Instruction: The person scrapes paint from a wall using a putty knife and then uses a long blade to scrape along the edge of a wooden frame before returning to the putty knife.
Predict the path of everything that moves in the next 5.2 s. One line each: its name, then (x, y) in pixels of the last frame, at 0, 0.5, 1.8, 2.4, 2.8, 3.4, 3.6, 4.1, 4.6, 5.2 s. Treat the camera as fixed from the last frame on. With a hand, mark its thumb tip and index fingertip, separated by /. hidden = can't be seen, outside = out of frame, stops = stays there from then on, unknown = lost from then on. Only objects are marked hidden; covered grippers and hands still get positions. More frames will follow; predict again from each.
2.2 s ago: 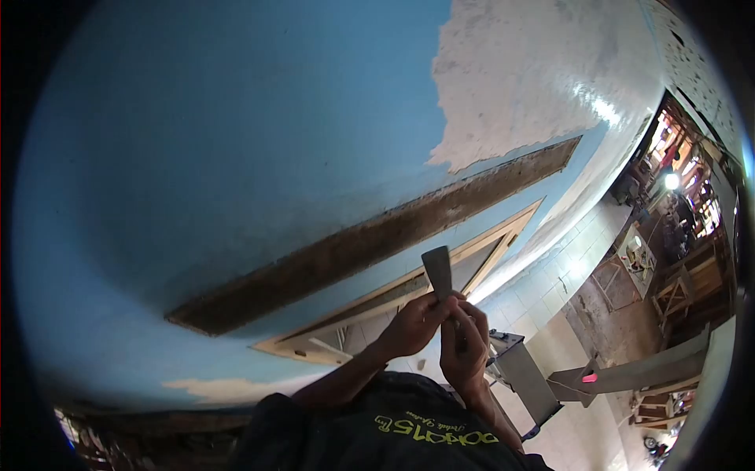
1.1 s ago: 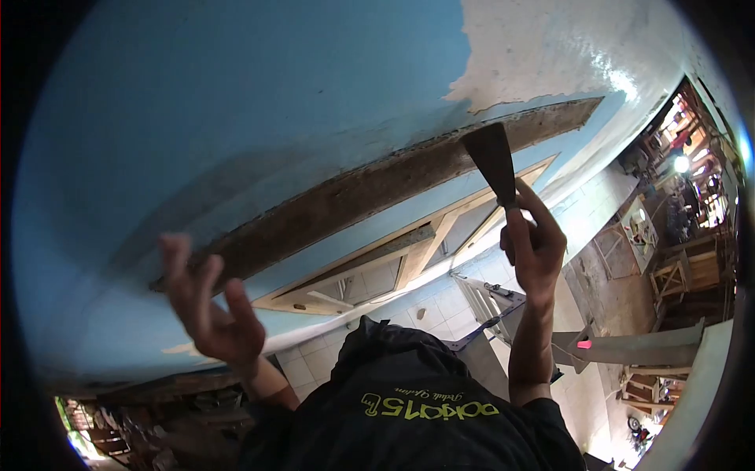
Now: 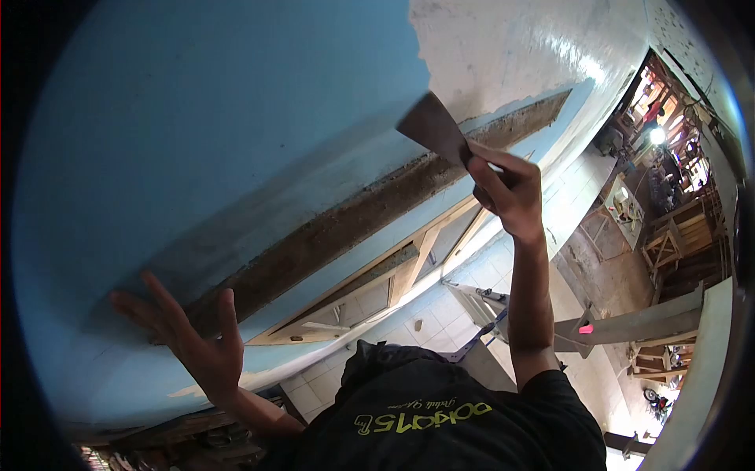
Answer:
metal putty knife: (455, 150) (453, 156) (444, 176) (445, 172) (445, 184) (448, 171) (452, 148) (448, 169) (453, 149) (456, 140)
right hand: (473, 167)/(467, 145) (469, 174)/(465, 152) (460, 190)/(452, 160) (461, 188)/(454, 159) (461, 198)/(454, 171) (464, 187)/(458, 160) (470, 166)/(462, 137) (460, 179)/(455, 151) (463, 165)/(459, 135) (472, 161)/(468, 129)

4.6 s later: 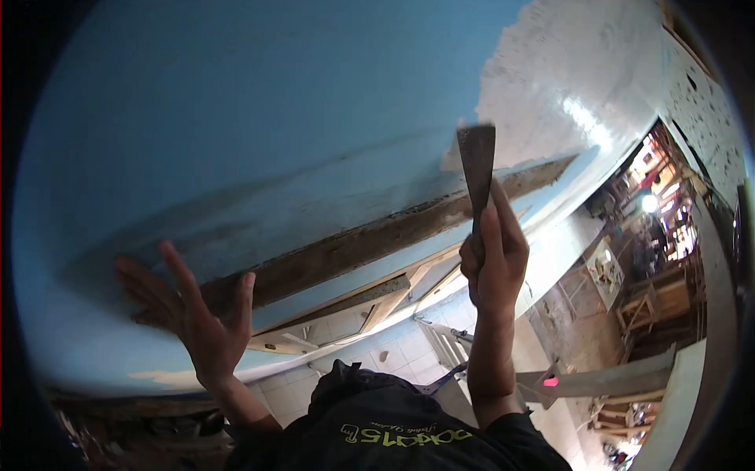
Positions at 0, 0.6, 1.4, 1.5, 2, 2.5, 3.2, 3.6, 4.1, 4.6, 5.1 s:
metal putty knife: (479, 195) (484, 188) (484, 165) (487, 157) (484, 170) (464, 203) (474, 182) (488, 158) (479, 164) (499, 130) (482, 170)
right hand: (487, 212)/(484, 184) (496, 210)/(495, 180) (485, 197)/(488, 148) (484, 179)/(495, 127) (475, 195)/(490, 147) (462, 217)/(470, 178) (466, 202)/(473, 163) (480, 182)/(488, 136) (475, 182)/(481, 136) (490, 158)/(499, 103) (479, 184)/(484, 139)

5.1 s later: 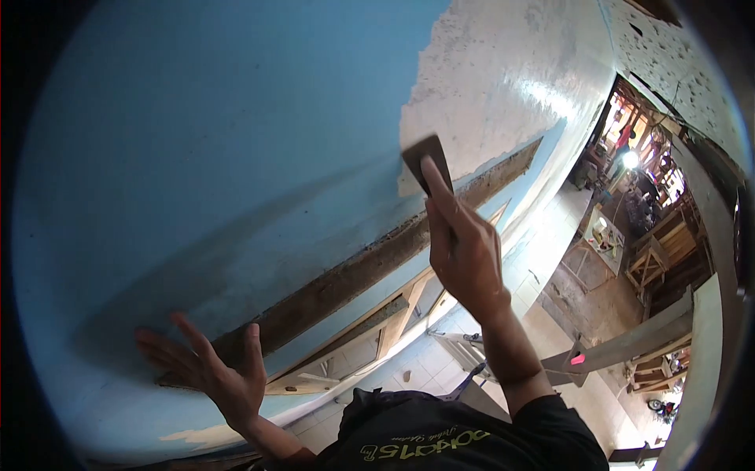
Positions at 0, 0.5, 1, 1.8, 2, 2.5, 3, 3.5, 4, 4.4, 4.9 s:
metal putty knife: (435, 187) (432, 214) (437, 226) (442, 221) (436, 233) (464, 200) (462, 198) (460, 196) (442, 312) (442, 362) (450, 363)
right hand: (437, 201)/(431, 158) (428, 231)/(430, 190) (429, 249)/(434, 208) (434, 238)/(440, 201) (429, 247)/(439, 211) (448, 203)/(460, 205) (438, 205)/(454, 208) (436, 202)/(457, 204) (451, 336)/(441, 298) (449, 369)/(437, 349) (461, 372)/(454, 344)

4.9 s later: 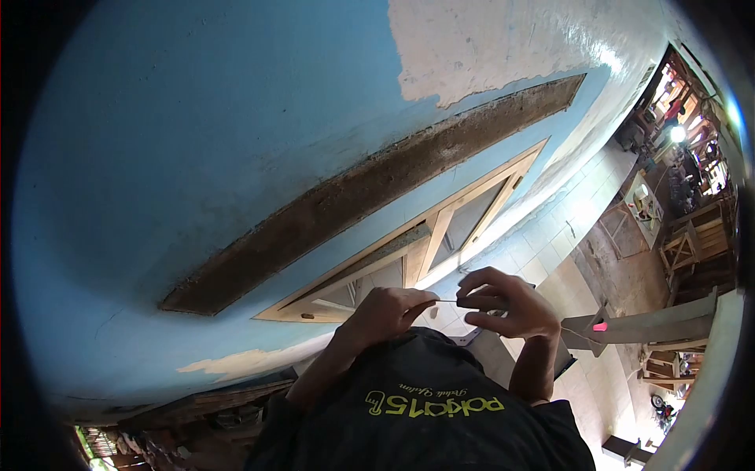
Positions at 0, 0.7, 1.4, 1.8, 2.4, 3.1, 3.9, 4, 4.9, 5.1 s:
metal putty knife: (460, 301) (523, 139) (506, 78) (473, 94) (521, 86) (522, 92) (500, 95) (518, 90) stops
left hand: (430, 307)/(435, 300) (270, 290)/(257, 265) (206, 256)/(142, 240) stops
right hand: (469, 313)/(467, 280) (615, 103)/(594, 138) (625, 66)/(604, 92) (587, 55)/(573, 96) (622, 85)/(605, 114) (627, 94)/(611, 121) (607, 84)/(595, 117) (622, 90)/(608, 120) (636, 91)/(610, 115) (633, 89)/(601, 110)

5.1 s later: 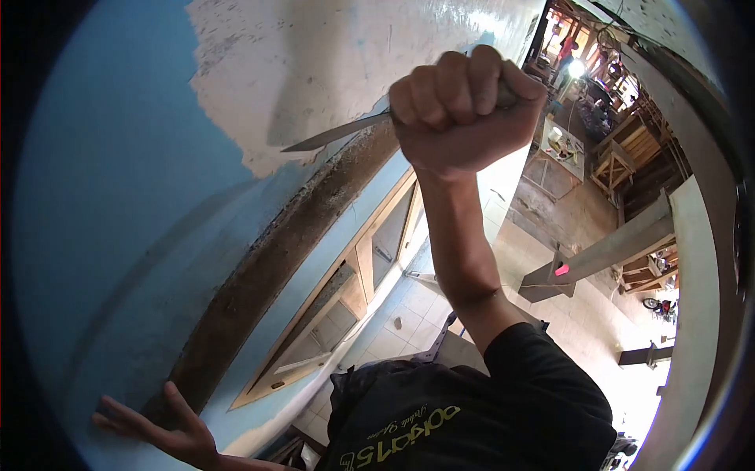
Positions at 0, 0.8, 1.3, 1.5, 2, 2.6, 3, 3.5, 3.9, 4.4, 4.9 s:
metal putty knife: (368, 121) (352, 130) (369, 121) (364, 130) (390, 115) (391, 118) (371, 130) (371, 116) (321, 142) (290, 137) (257, 154)
right hand: (520, 67)/(483, 107) (493, 65)/(474, 111) (505, 66)/(490, 108) (490, 75)/(479, 117) (496, 84)/(486, 119) (478, 89)/(467, 123) (478, 91)/(472, 126) (510, 65)/(497, 110) (461, 41)/(443, 102) (443, 44)/(399, 85) (372, 140)/(419, 105)

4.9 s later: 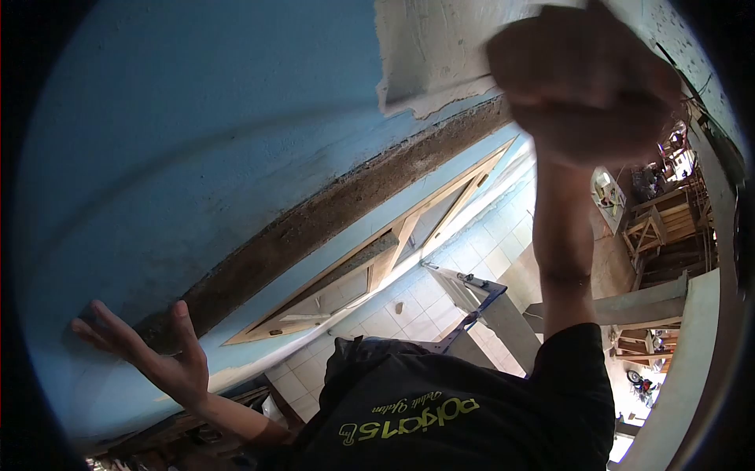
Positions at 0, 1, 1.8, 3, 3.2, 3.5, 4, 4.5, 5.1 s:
metal putty knife: (472, 80) (482, 89) (457, 100) (480, 100) (479, 97) (432, 112) (422, 114) (461, 99) (426, 116)
right hand: (590, 128)/(653, 131) (685, 132)/(606, 136) (673, 115)/(585, 127) (694, 148)/(592, 143) (719, 161)/(620, 147) (665, 121)/(558, 133) (639, 132)/(553, 141) (691, 144)/(592, 146) (688, 163)/(558, 150)

